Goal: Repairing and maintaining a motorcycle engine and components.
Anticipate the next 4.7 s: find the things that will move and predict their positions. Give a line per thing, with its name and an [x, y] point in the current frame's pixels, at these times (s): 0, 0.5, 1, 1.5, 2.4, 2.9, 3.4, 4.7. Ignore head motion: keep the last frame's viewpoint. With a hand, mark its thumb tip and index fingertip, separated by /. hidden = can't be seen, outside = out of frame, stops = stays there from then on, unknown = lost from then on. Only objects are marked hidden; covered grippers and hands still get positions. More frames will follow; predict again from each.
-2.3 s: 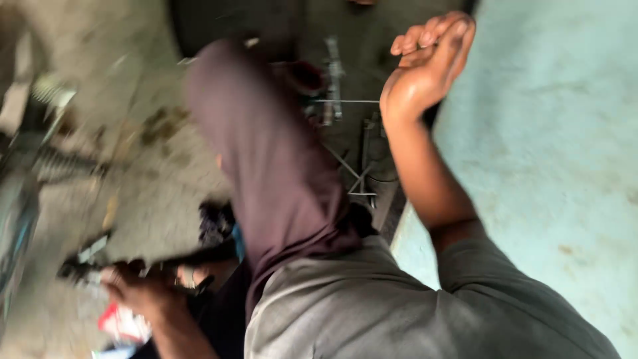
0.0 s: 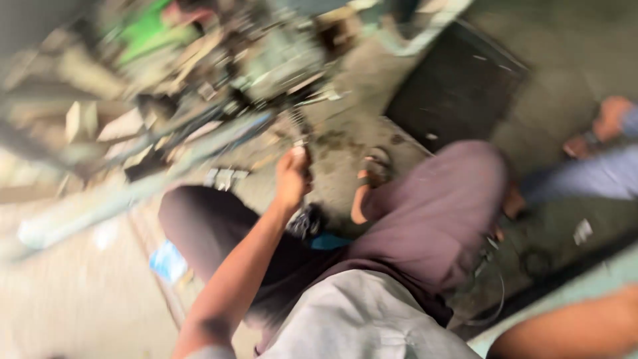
metal kick-start lever: [299, 165] [283, 163] [283, 162] [294, 179] [292, 181] [290, 183] [283, 191] [265, 189]
orange hacksaw blade piece: hidden hidden hidden [330, 172] [328, 162] [325, 154] [295, 153] [290, 153]
left hand: [298, 150]/[305, 161] [281, 153]/[293, 160] [280, 151]/[286, 163] [295, 168]/[295, 176] [293, 173]/[292, 182] [292, 171]/[292, 180] [285, 180]/[286, 188] [261, 181]/[270, 184]

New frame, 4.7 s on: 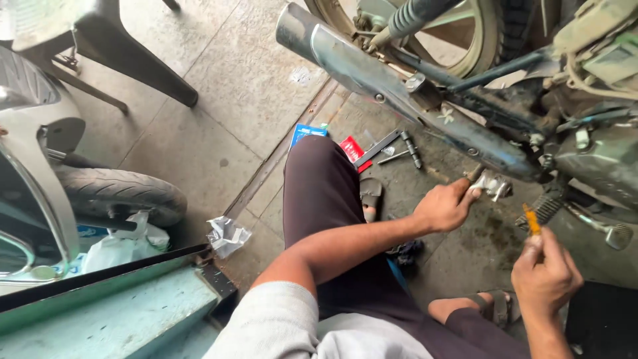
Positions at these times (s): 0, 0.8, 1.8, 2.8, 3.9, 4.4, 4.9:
metal kick-start lever: [465, 191] [495, 252] [480, 203] [475, 200] [466, 206] [469, 244] [448, 256]
orange hacksaw blade piece: [533, 223] [558, 277] [530, 226] [522, 214] [532, 213] [513, 241] [489, 246]
left hand: [482, 190]/[469, 194] [502, 243]/[492, 235] [497, 193]/[480, 202] [488, 190]/[472, 196] [475, 207]/[466, 221] [487, 226]/[490, 240] [463, 230]/[465, 250]
right hand: [534, 240]/[535, 231] [541, 239]/[553, 231] [529, 237]/[538, 219] [524, 231]/[529, 215] [536, 228]/[538, 212] [510, 256]/[526, 242] [483, 260]/[495, 244]

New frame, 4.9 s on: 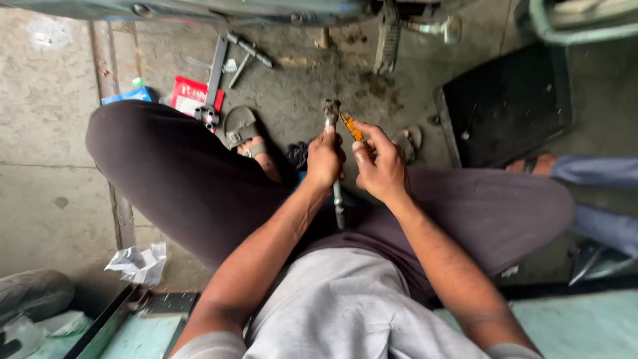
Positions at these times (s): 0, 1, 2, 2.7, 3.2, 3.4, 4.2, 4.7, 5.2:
metal kick-start lever: [333, 160] [334, 154] [330, 148] [335, 153] [332, 147] [335, 149] [337, 148] [328, 147] [332, 165]
orange hacksaw blade piece: [354, 131] [357, 120] [357, 126] [357, 134] [361, 125] [355, 122] [359, 124] [376, 110] [354, 125]
right hand: [356, 146]/[358, 125] [360, 132]/[357, 119] [363, 143]/[358, 130] [360, 147]/[358, 129] [363, 141]/[363, 123] [360, 136]/[359, 118] [364, 136]/[361, 120] [376, 124]/[379, 107] [353, 138]/[357, 113]

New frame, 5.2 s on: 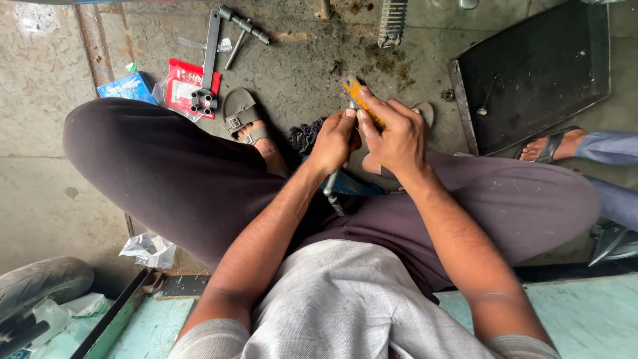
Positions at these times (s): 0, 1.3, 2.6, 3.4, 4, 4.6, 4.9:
metal kick-start lever: [342, 145] [335, 127] [333, 130] [336, 157] [341, 164] [335, 161] [330, 158]
orange hacksaw blade piece: [363, 101] hidden [363, 98] [359, 102] [376, 106] [381, 96] [378, 100]
left hand: [347, 106]/[358, 125] [334, 102]/[345, 111] [330, 103]/[342, 115] [336, 117]/[347, 134] [344, 132]/[354, 152] [340, 133]/[350, 152] [336, 131]/[345, 150]
right hand: [363, 115]/[366, 87] [358, 108]/[365, 109] [366, 103]/[372, 104] [386, 87]/[375, 89] [402, 89]/[389, 91] [404, 96]/[393, 91] [398, 103]/[391, 91]

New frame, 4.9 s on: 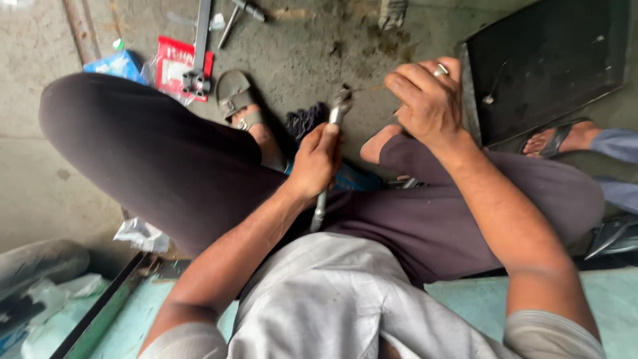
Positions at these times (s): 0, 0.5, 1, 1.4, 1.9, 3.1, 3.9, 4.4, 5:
metal kick-start lever: [328, 155] [332, 152] [326, 144] [321, 136] [312, 138] [309, 136] stops
orange hacksaw blade piece: [378, 95] [374, 101] [377, 99] [384, 89] [382, 86] [360, 90] [367, 104] [362, 107] hidden
left hand: [334, 127]/[343, 146] [336, 130]/[336, 146] [332, 129]/[325, 142] [331, 128]/[324, 127] [334, 128]/[327, 116] [332, 121]/[324, 110] [324, 127]/[323, 108] [325, 129]/[328, 109] [323, 134]/[332, 112]
right hand: [398, 98]/[391, 86] [403, 91]/[387, 87] [402, 94]/[383, 90] [403, 99]/[392, 92] [392, 89]/[388, 83] [363, 107]/[370, 104] [375, 114]/[381, 113] [374, 123]/[378, 119] [394, 81]/[384, 82]

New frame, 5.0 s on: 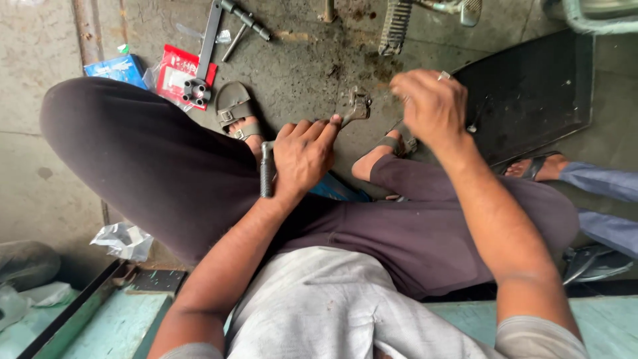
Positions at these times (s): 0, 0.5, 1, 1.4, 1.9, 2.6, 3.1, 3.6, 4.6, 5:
metal kick-start lever: [311, 136] [315, 138] [318, 134] [315, 120] [330, 135] [333, 144] [321, 126] [322, 121] [335, 160] [338, 158]
orange hacksaw blade piece: hidden hidden [406, 83] [390, 105] [383, 79] [381, 93] [372, 89] [363, 84] [371, 95] [396, 104]
left hand: [328, 135]/[339, 114] [330, 143]/[345, 121] [339, 136]/[342, 123] [328, 103]/[329, 110] [326, 105]/[333, 135] [331, 107]/[335, 140] [316, 103]/[323, 130] [314, 97]/[325, 123] [341, 116]/[340, 157] [347, 127]/[336, 164]
right hand: [402, 90]/[392, 90] [414, 79]/[395, 84] [420, 81]/[413, 77] [396, 113]/[394, 98] [400, 83]/[393, 74] [405, 95]/[390, 80] [391, 101]/[389, 93] [383, 98]/[379, 92] [390, 79]/[385, 76] [418, 92]/[410, 93]

